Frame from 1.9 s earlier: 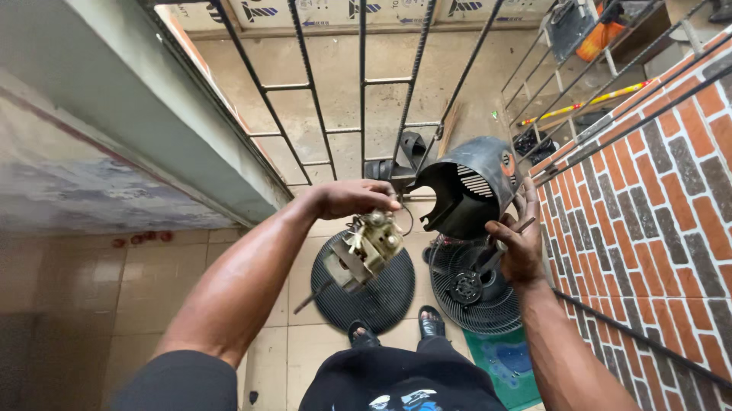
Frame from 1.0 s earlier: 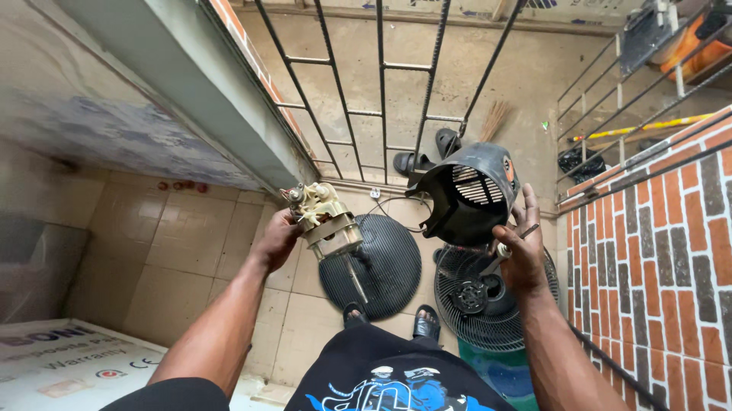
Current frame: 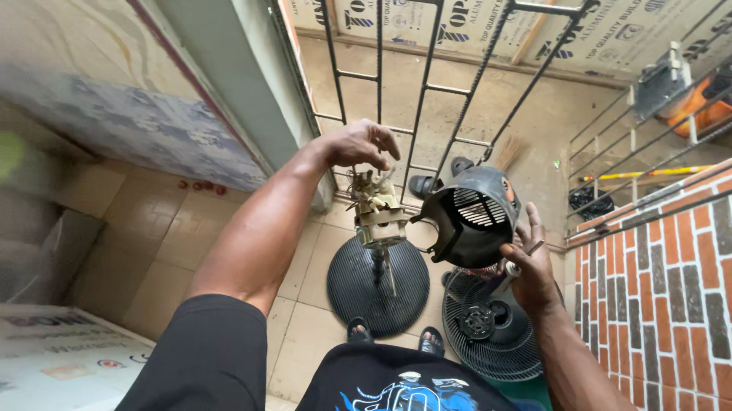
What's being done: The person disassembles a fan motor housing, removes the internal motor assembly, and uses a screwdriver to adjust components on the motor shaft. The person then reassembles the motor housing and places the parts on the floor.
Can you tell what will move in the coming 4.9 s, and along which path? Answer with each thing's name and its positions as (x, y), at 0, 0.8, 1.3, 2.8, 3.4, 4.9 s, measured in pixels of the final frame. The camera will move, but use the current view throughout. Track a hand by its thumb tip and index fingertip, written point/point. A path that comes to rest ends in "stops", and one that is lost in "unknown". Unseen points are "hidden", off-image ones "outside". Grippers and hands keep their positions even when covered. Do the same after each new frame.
black plastic motor housing: (469, 215) (450, 177) (387, 162) (391, 180) (384, 183) (378, 173)
metal fan motor with shaft: (380, 213) (372, 216) (393, 229) (394, 235) (377, 230) (372, 221)
screwdriver with dark handle: (514, 269) (486, 235) (436, 207) hidden (419, 273) (404, 270)
black power cord: (353, 174) (337, 186) hidden hidden hidden hidden
left hand: (390, 169)/(399, 157) (340, 188)/(352, 187) (338, 168)/(359, 169) (363, 180)/(375, 165) (345, 184)/(367, 183) (334, 184)/(358, 183)
right hand: (507, 248)/(529, 205) (470, 210)/(508, 156) (419, 197)/(410, 117) (423, 233)/(426, 150) (395, 247)/(399, 210) (383, 235)/(383, 237)

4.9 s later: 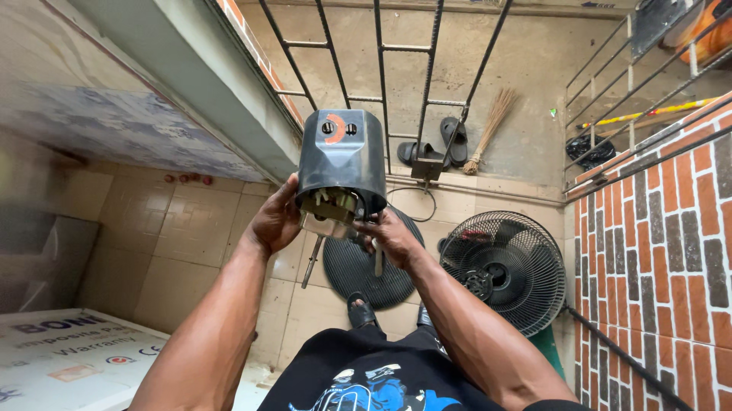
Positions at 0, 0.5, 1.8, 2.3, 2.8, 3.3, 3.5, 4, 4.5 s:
black plastic motor housing: (342, 160) (342, 158) (352, 161) (357, 164) (352, 149) (343, 142) stops
metal fan motor with shaft: (328, 213) (326, 210) (328, 219) (336, 219) (343, 206) (344, 196) stops
screwdriver with dark handle: (379, 258) (373, 256) hidden (382, 265) (382, 251) (381, 244) stops
left hand: (292, 176)/(321, 173) (291, 174)/(324, 173) (309, 193)/(312, 192) (318, 188)/(309, 197) (320, 188)/(309, 198) (318, 194)/(316, 200) stops
right hand: (354, 224)/(356, 226) (351, 226)/(357, 216) (358, 225)/(355, 212) (362, 234)/(358, 225) (372, 225)/(371, 216) (376, 212)/(380, 206) (376, 212)/(379, 200) (375, 215)/(375, 212) (376, 215)/(375, 211)

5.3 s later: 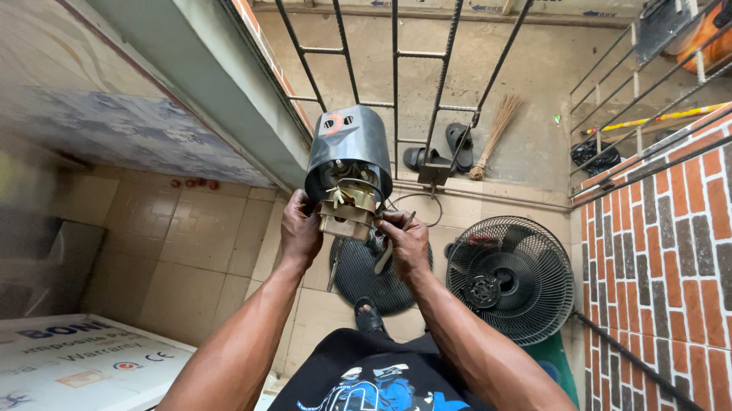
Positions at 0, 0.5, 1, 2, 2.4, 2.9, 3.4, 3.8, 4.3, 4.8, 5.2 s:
black plastic motor housing: (349, 146) (348, 147) (358, 160) (378, 165) (375, 160) (376, 152) (373, 150) (381, 164) (393, 179) stops
metal fan motor with shaft: (349, 208) (349, 209) (352, 220) (362, 220) (355, 215) (367, 210) (365, 206) (370, 217) (372, 226) stops
screwdriver with dark handle: (387, 251) (389, 248) (389, 250) (436, 215) (430, 210) (434, 195) (437, 190) (441, 196) (462, 213) (456, 219) (458, 221)
left hand: (323, 200)/(320, 206) (320, 208)/(323, 204) (328, 211)/(328, 207) (340, 202)/(339, 201) (333, 194)/(336, 185) (341, 188)/(337, 192) (340, 192)/(337, 194) (340, 207)/(339, 172) (371, 220)/(349, 170) (356, 212)/(353, 170) (356, 196)/(355, 171)
right hand: (381, 222)/(380, 218) (383, 217)/(382, 213) (386, 211)/(388, 208) (404, 167)/(413, 147) (405, 156)/(409, 153) (413, 122)/(401, 152) (411, 122)/(402, 151) (413, 139)/(406, 138) (424, 163)/(431, 153) (421, 175)/(435, 157) (421, 163)/(432, 160)

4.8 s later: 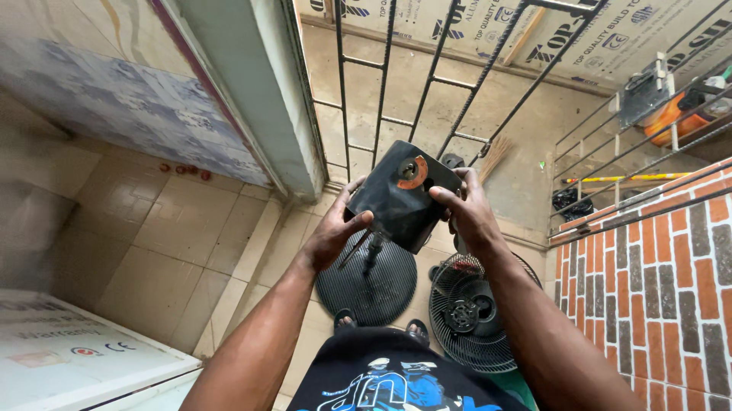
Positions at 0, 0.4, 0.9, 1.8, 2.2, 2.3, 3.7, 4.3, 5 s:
black plastic motor housing: (401, 194) (403, 191) (403, 190) (390, 198) (390, 190) (389, 193) (385, 184) (384, 180) (384, 191)
metal fan motor with shaft: (379, 233) (379, 232) (376, 225) (370, 233) (369, 231) (370, 233) (368, 221) (367, 221) (367, 232)
screwdriver with dark handle: (459, 237) (460, 239) (453, 232) (443, 241) (448, 228) (445, 227) (428, 269) (420, 277) (412, 289)
left hand: (369, 216)/(367, 179) (370, 201)/(368, 179) (357, 239)/(356, 239) (361, 249)/(365, 250) (359, 249)/(365, 253) (362, 249)/(365, 251) (362, 235)/(362, 244) (356, 235)/(361, 244) (352, 246)/(356, 259)
right hand: (432, 191)/(445, 177) (433, 180)/(442, 179) (439, 176)/(444, 178) (417, 183)/(422, 179) (412, 177)/(425, 178) (411, 177)/(422, 178) (427, 197)/(398, 215) (391, 251)/(392, 239) (385, 258)/(385, 244)

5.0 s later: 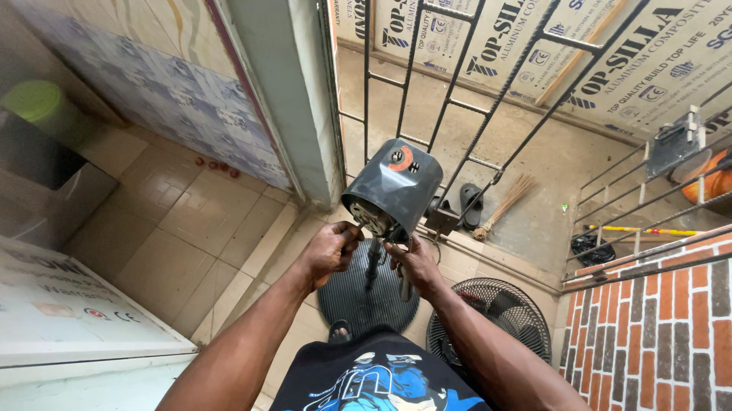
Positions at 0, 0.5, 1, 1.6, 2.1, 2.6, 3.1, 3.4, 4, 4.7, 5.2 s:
black plastic motor housing: (393, 186) (396, 190) (398, 198) (397, 201) (404, 207) (401, 211) (399, 207) (405, 206) (401, 185) (429, 173) (414, 180)
metal fan motor with shaft: (372, 217) (378, 223) (376, 234) (374, 234) (373, 231) (372, 227) (372, 222) (371, 219) (370, 207) (378, 198) (374, 203)
screwdriver with dark handle: (406, 280) (461, 235) (453, 241) (452, 233) (448, 263) (452, 260) (451, 259) (444, 264) (470, 231) (493, 201) hidden
left hand: (356, 227)/(358, 240) (358, 234)/(361, 245) (357, 241)/(364, 253) (355, 242)/(354, 247) (352, 244)/(356, 248) (352, 242)/(358, 238) (345, 235)/(350, 233) (349, 230)/(351, 229) (356, 228)/(356, 227) stops
right hand: (385, 247)/(387, 235) (444, 183)/(444, 161) (419, 188)/(426, 187) (435, 174)/(435, 187) (430, 210)/(441, 200) (433, 200)/(443, 195) (428, 200)/(441, 196) (438, 202)/(445, 206) (433, 169)/(442, 167) (463, 158)/(463, 165) (446, 164)/(454, 157)

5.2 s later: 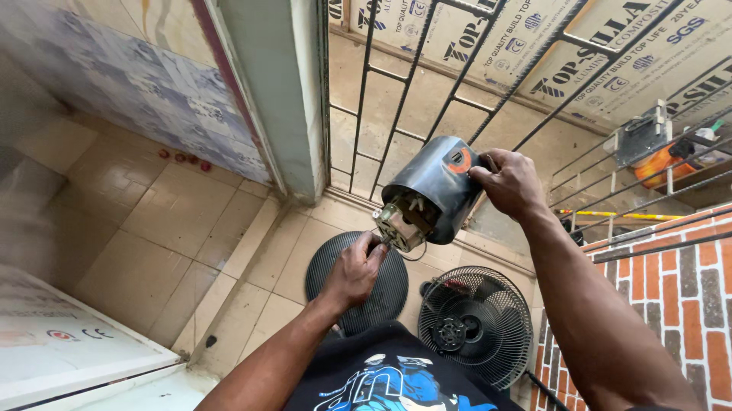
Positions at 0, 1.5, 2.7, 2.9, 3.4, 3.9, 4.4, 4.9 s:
black plastic motor housing: (436, 186) (444, 183) (447, 185) (454, 190) (447, 191) (476, 195) (462, 190) (466, 186)
screwdriver with dark handle: hidden hidden hidden hidden (507, 240) (532, 236) (518, 232) (523, 230)
black power cord: hidden (396, 245) (403, 241) (387, 232) (371, 225) (365, 209) (347, 174) (387, 203)
left hand: (382, 243)/(383, 249) (351, 242)/(379, 245) (387, 258)/(362, 237) (379, 246)/(334, 226) (357, 230)/(360, 230) (352, 223)/(357, 237) (339, 178)/(332, 185) (390, 217)/(389, 203)
right hand: (472, 168)/(477, 159) (476, 164)/(484, 165) (480, 169)/(491, 164) (484, 174)/(497, 167) (494, 175)/(486, 195) (519, 177)/(513, 189) (504, 170)/(498, 183) (510, 170)/(504, 181)

